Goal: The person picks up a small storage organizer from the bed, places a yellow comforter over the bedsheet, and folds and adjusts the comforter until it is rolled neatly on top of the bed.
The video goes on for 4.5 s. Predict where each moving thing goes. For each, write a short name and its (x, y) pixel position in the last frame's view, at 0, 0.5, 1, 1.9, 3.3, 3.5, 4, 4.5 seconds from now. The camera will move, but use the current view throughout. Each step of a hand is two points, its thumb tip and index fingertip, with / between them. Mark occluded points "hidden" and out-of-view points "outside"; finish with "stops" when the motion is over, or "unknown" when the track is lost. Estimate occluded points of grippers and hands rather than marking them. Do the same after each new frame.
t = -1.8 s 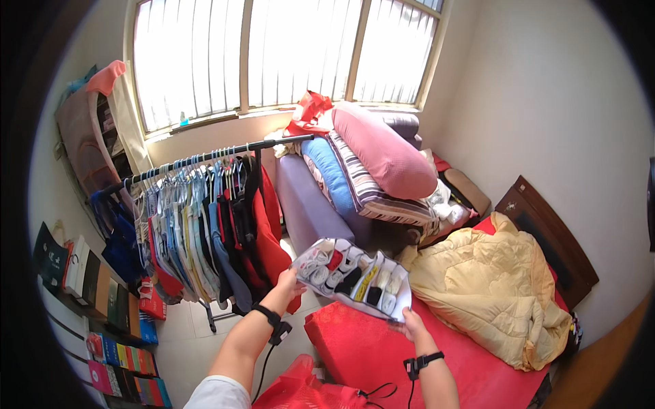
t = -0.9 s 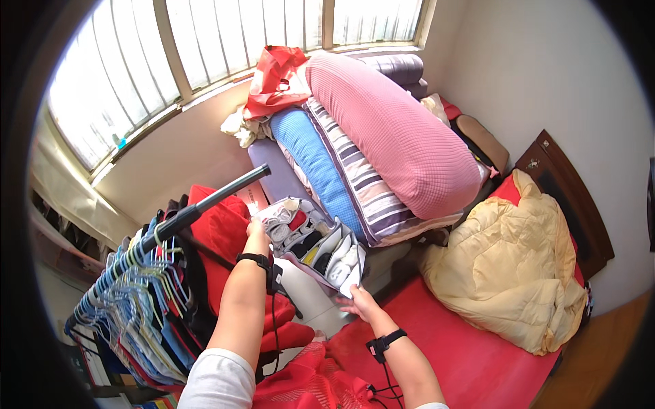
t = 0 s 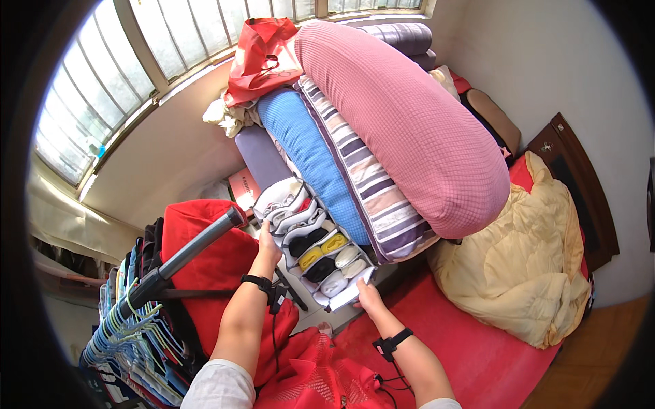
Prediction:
gray fabric sock organizer: (313, 243) (331, 236) stops
yellow quilted comforter: (515, 256) (515, 256) (515, 256) (493, 254) (493, 300) (484, 293) (474, 301) (456, 312)
left hand: (267, 217)/(281, 214) (290, 188)/(272, 170) (421, 308)/(430, 291) (400, 314)/(413, 301) (440, 281)/(442, 278) (390, 276)/(393, 272) (333, 325)/(329, 315) (322, 331)/(317, 319)
right hand: (358, 278)/(355, 286) (402, 278)/(400, 273) (447, 329)/(443, 326) (473, 308)/(470, 307) (440, 396)/(439, 399) (441, 394)/(441, 396) (448, 364)/(437, 367) (425, 384)/(424, 382)

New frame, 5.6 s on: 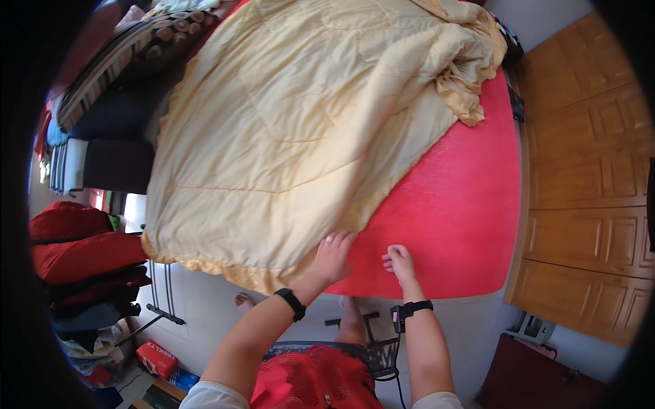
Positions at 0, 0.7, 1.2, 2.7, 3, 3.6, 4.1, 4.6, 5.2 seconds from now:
yellow quilted comforter: (307, 128) (343, 132) (341, 135) (407, 145) (413, 153) (437, 164) (468, 178) (457, 169) (368, 129)
left hand: (350, 263)/(355, 237) (376, 245)/(378, 242) (373, 292)/(378, 283) (464, 271)/(466, 254) (459, 276)/(458, 252) (464, 292)/(467, 285) (467, 293)/(469, 289) (456, 307)/(451, 305) (521, 226)/(517, 226)
right hand: (390, 247)/(388, 249) (416, 215)/(399, 223) (455, 210)/(449, 213) (485, 223)/(497, 192) (496, 210)/(495, 203) (518, 241)/(515, 232) (520, 277)/(518, 269) (518, 283)/(517, 276) (546, 214)/(542, 212)

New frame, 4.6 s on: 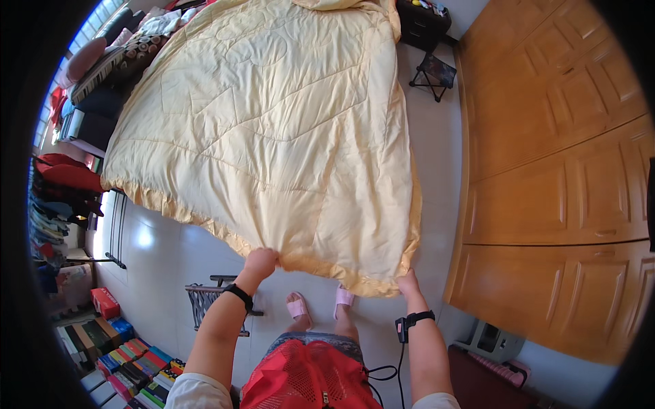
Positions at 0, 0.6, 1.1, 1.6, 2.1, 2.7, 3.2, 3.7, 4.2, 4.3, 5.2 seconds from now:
yellow quilted comforter: (271, 123) (268, 115) (268, 115) (286, 117) (292, 117) (280, 129) (280, 129) (325, 27) (319, 42) (319, 41) (323, 5)
left hand: (276, 263)/(274, 261) (378, 191)/(375, 193) (373, 124)/(364, 107) (372, 121)/(363, 108) (372, 123)/(363, 109) (377, 117)/(364, 107) (393, 63)/(381, 51) (395, 60)/(388, 60) (399, 57)/(389, 62) (397, 57)/(387, 62) (406, 21)/(401, 20)
right hand: (397, 275)/(402, 268) (450, 194)/(448, 194) (424, 108)/(421, 109) (407, 80)/(405, 84) (416, 78)/(412, 78) (442, 80)/(443, 83) (414, 37)/(416, 35) (398, 20)/(394, 15) (410, 39)/(404, 40) (411, 38)/(405, 40) (407, 15)/(387, 14)

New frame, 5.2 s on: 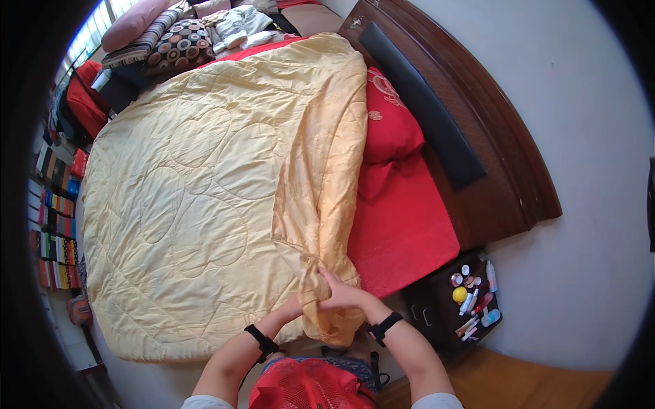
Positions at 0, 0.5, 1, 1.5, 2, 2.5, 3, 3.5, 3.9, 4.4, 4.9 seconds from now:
yellow quilted comforter: (220, 194) (237, 195) (272, 190) (282, 190) (279, 199) (277, 208) (260, 218) (251, 223) (258, 208) (260, 229) (270, 240)
left hand: (321, 303)/(328, 291) (369, 235)/(351, 234) (450, 193)/(445, 187) (428, 257)/(416, 239) (431, 282)/(430, 270) (401, 287)/(414, 297) (293, 303)/(311, 293) (290, 338)/(297, 336) (208, 332)/(214, 323) (226, 371)/(230, 367) (288, 397)/(283, 400)
right hand: (320, 304)/(323, 265) (417, 293)/(416, 285) (441, 272)/(440, 258) (448, 255)/(447, 250) (422, 267)/(419, 262) (444, 239)/(425, 239) (477, 237)/(456, 228) (516, 237)/(499, 224) (510, 236)/(497, 228) (517, 259)/(508, 250) (492, 298)/(493, 282)

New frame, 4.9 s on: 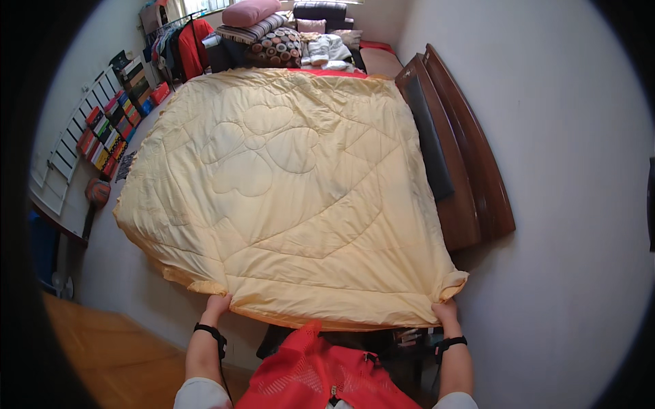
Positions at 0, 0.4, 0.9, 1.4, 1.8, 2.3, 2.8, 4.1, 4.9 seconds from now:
yellow quilted comforter: (287, 189) (287, 196) (290, 175) (302, 156) (298, 144) (302, 151) (304, 147) (301, 180) (302, 187)
left hand: (229, 295)/(223, 301) (229, 309)/(227, 317) (196, 207)/(208, 209) (212, 153)/(219, 158) (265, 135)/(268, 141) (242, 209)/(245, 223) (237, 197)/(240, 202) (231, 252)/(225, 254) (326, 188)/(321, 185)
right hand: (434, 302)/(440, 290) (430, 309)/(436, 299) (455, 230)/(447, 228) (435, 181)/(432, 180) (413, 155)/(413, 160) (410, 200)/(406, 215) (406, 209)/(404, 225) (401, 260)/(398, 261) (434, 232)/(435, 232)

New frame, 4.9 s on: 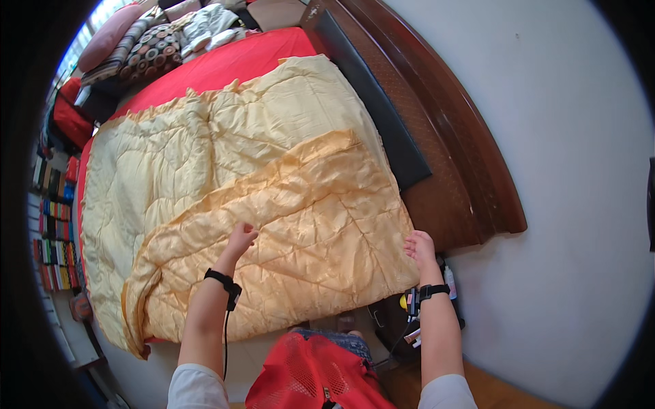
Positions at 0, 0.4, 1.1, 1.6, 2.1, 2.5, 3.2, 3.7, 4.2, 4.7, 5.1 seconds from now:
yellow quilted comforter: (241, 204) (241, 204) (285, 186) (239, 221) (239, 221) (239, 221) (162, 285) (153, 268) (133, 242) (139, 245) (140, 245)
left hand: (258, 234)/(252, 228) (311, 187)/(297, 164) (352, 185)/(345, 176) (310, 237)/(301, 213) (196, 333)/(186, 327) (193, 380)/(187, 380) (163, 359)/(173, 352) (146, 354)/(150, 352) (69, 250)/(68, 240) (111, 290)/(118, 294) (109, 280)/(112, 278)
right hand: (411, 235)/(411, 232) (370, 199)/(385, 187) (402, 202)/(408, 197) (334, 223)/(338, 205) (217, 296)/(216, 283) (173, 341)/(164, 329) (165, 338)/(165, 333) (141, 325)/(142, 322) (110, 231)/(113, 218) (160, 316)/(163, 323) (186, 320)/(191, 316)

